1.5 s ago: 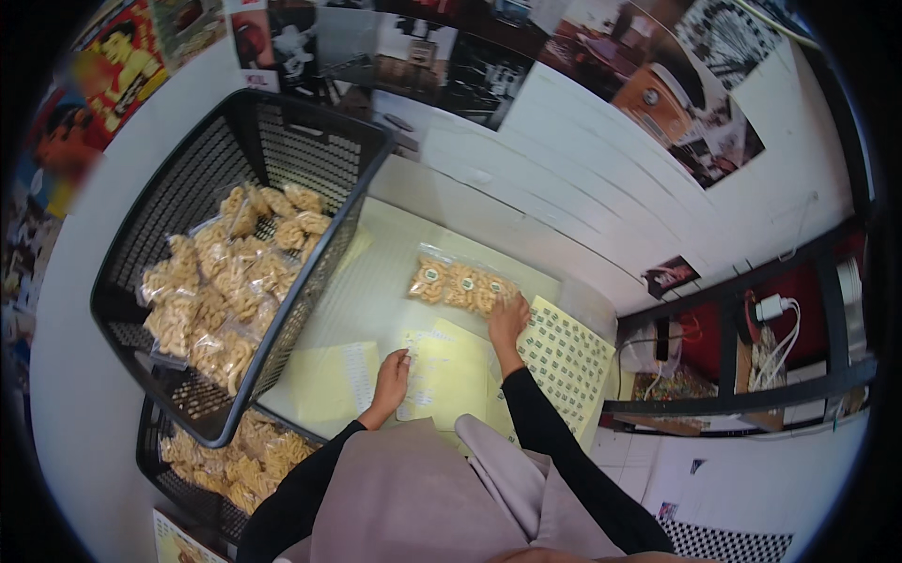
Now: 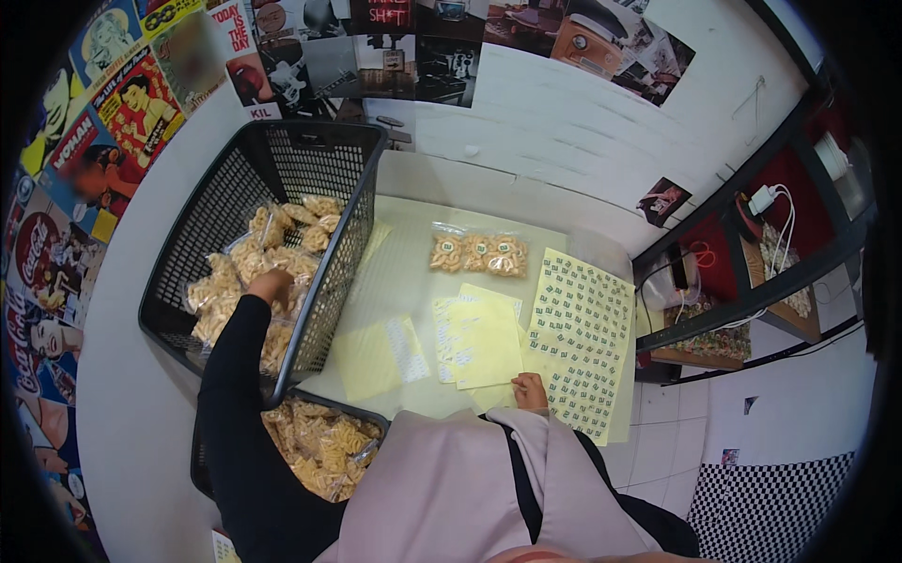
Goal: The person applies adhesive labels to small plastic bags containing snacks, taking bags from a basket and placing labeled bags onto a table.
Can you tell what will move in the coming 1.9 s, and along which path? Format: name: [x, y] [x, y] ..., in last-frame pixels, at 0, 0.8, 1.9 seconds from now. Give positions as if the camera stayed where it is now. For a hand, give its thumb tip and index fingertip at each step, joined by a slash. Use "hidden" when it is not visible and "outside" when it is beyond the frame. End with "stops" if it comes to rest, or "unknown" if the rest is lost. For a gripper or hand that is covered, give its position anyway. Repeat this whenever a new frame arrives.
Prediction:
small clear bag of snacks: hidden [243, 202] [505, 372]
yellow label backing sheet: [476, 341] [476, 341] [470, 321]
left hand: [279, 309]/[281, 287] [258, 222]/[248, 197] [488, 346]/[480, 331]

